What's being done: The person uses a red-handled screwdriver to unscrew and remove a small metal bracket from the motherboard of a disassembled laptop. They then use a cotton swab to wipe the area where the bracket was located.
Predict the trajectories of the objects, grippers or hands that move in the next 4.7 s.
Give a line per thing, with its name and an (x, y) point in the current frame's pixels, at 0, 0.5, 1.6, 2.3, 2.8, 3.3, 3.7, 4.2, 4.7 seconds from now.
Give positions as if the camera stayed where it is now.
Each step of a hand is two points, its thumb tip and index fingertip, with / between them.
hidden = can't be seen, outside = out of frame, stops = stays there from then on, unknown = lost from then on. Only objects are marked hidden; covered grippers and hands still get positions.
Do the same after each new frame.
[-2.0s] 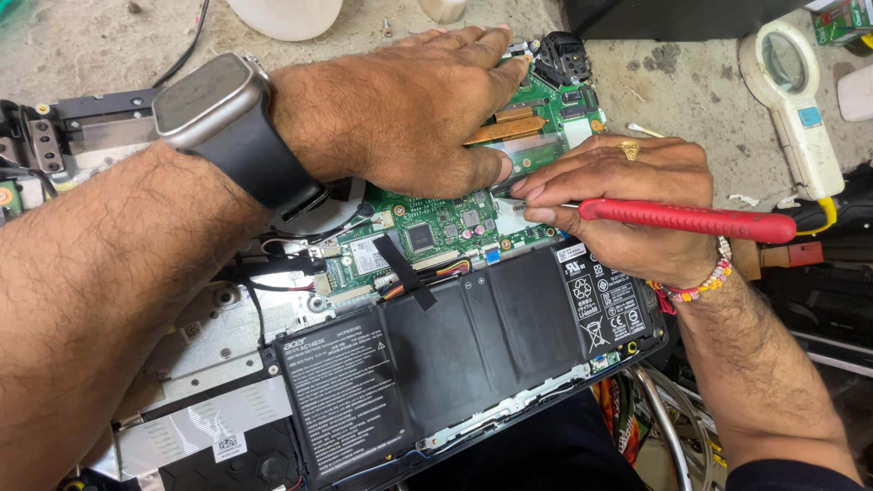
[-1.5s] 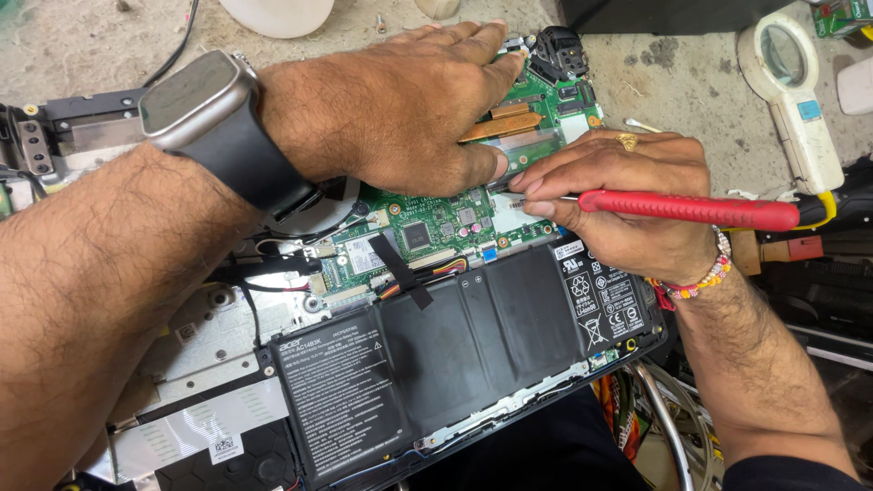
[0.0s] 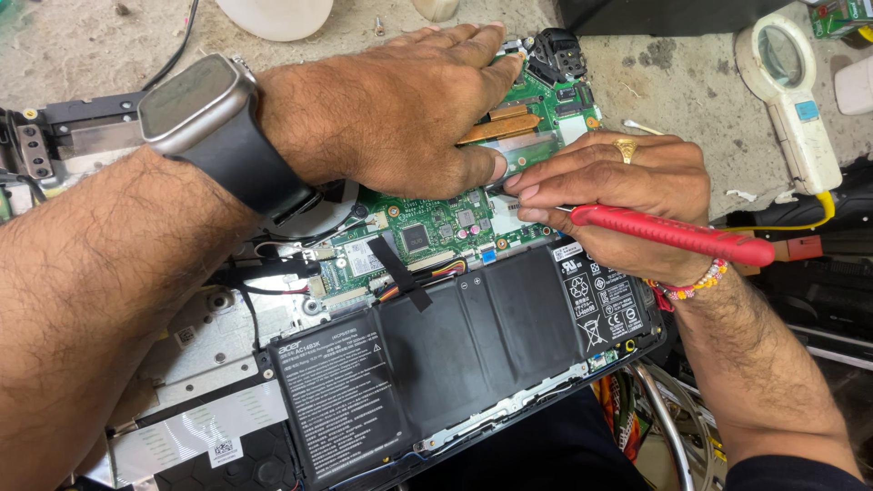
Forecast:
red-handled screwdriver: (644, 226) (659, 212) (693, 195) (657, 228) (673, 227) (713, 196) (697, 217) (693, 209) (763, 161)
left hand: (486, 162)/(504, 49) (487, 165)/(502, 51) (511, 169)/(491, 146) (513, 160)/(500, 134) (515, 162)/(504, 134) (514, 161)/(505, 132) (512, 158)/(508, 129) (511, 154)/(514, 126) (507, 150)/(506, 129)
right hand: (515, 217)/(534, 199) (529, 204)/(540, 192) (564, 185)/(575, 180) (545, 204)/(564, 196) (555, 200)/(577, 193) (589, 178)/(606, 172) (584, 190)/(610, 190) (571, 188)/(600, 179) (639, 171)/(672, 128)

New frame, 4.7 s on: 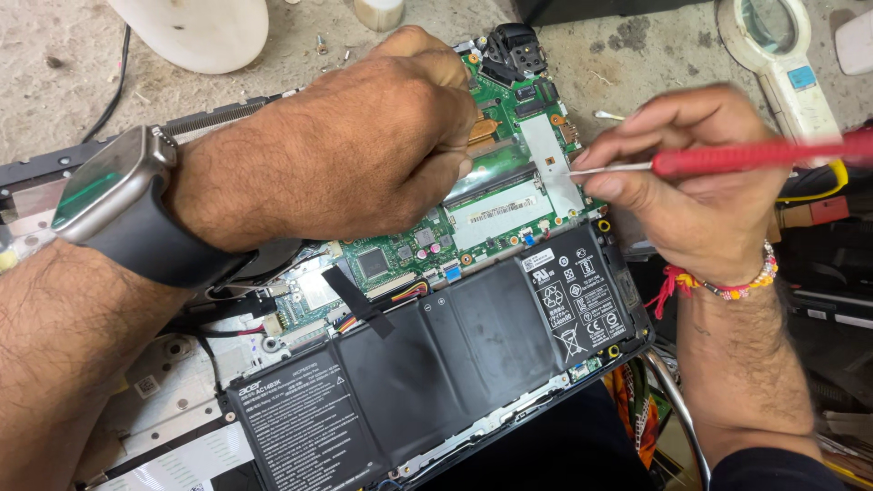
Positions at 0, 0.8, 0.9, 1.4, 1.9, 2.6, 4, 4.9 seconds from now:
red-handled screwdriver: (723, 160) (676, 143) (675, 155) (676, 157) (681, 156) (678, 157) (681, 156) (681, 165)
left hand: (453, 167)/(453, 142) (465, 167)/(438, 155) (482, 182)/(431, 164) (484, 177)/(464, 151) (479, 173)/(458, 148) stops
right hand: (595, 176)/(627, 128) (544, 174)/(586, 153) (546, 180)/(586, 154) (544, 180)/(581, 159) (548, 180)/(583, 162) (545, 180)/(583, 163) stops

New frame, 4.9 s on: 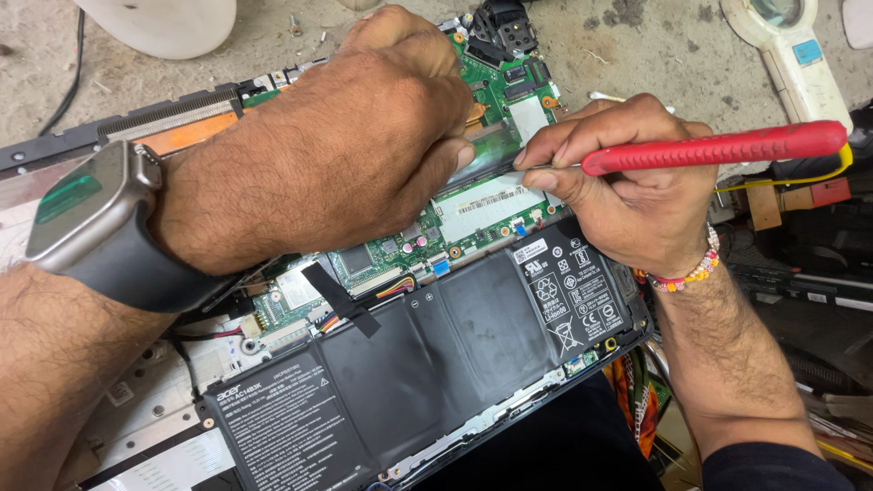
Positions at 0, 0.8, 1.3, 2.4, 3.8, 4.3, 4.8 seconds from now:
red-handled screwdriver: (679, 153) (672, 167) (668, 170) (665, 182) (709, 174) (691, 193) (720, 176)
right hand: (531, 168)/(571, 150) (524, 173)/(567, 159) (520, 175)/(563, 163) (521, 180)/(559, 168) (558, 163)/(613, 145) (543, 170)/(590, 161) (563, 152)/(623, 137)

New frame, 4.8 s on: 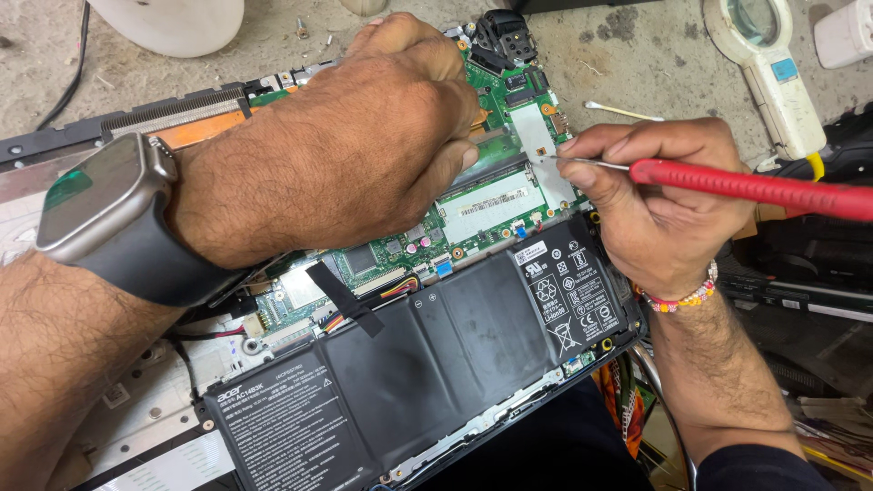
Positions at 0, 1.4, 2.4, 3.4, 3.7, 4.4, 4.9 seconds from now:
red-handled screwdriver: (716, 181) (644, 181) (641, 181) (653, 171) (662, 174) (664, 170) (657, 173)
left hand: (466, 165)/(460, 133) (445, 165)/(431, 144) (453, 162)/(436, 133) (447, 162)/(434, 135) (449, 161)/(435, 134) (449, 160)/(433, 131) (456, 164)/(437, 129)
right hand: (567, 157)/(624, 143) (545, 155)/(548, 168) (551, 155)/(548, 165) (533, 157)/(547, 166) (542, 152)/(545, 167) (544, 154)/(548, 174) (523, 163)/(543, 160)

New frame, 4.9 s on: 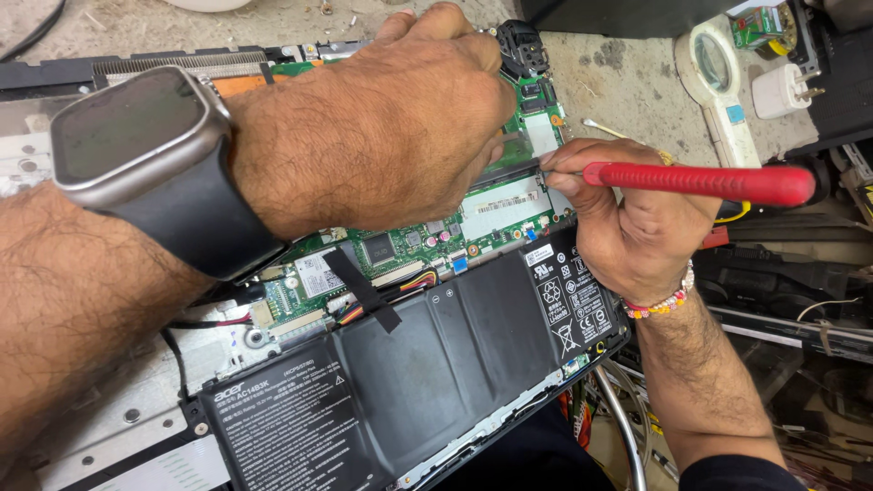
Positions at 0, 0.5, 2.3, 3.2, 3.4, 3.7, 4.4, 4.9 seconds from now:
red-handled screwdriver: (679, 180) (682, 179) hidden (682, 153) (677, 158) (678, 152) (679, 160) (673, 169)
left hand: (488, 159)/(468, 125) (485, 157)/(470, 127) (462, 152)/(462, 130) (484, 144)/(479, 112) (482, 143)/(478, 117) (483, 142)/(479, 116) stops
right hand: (552, 164)/(572, 162) (555, 162)/(571, 164) (451, 128)/(459, 131) (544, 156)/(570, 152) stops

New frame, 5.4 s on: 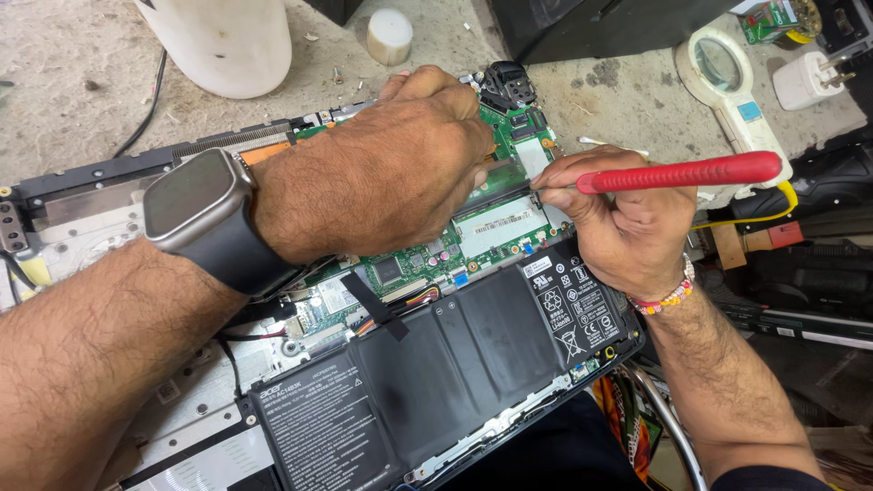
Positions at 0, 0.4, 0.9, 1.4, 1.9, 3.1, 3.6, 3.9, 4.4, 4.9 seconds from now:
red-handled screwdriver: (657, 176) (652, 178) (647, 218) (645, 218) (631, 240) (634, 259) stops
right hand: (543, 185)/(558, 182) (543, 187)/(560, 181) (530, 209)/(550, 195) (531, 206)/(549, 195) (525, 214)/(545, 204) (517, 216)/(547, 214) (521, 219)/(549, 216) (518, 218)/(545, 213) (513, 222)/(544, 216) (516, 215)/(543, 213)

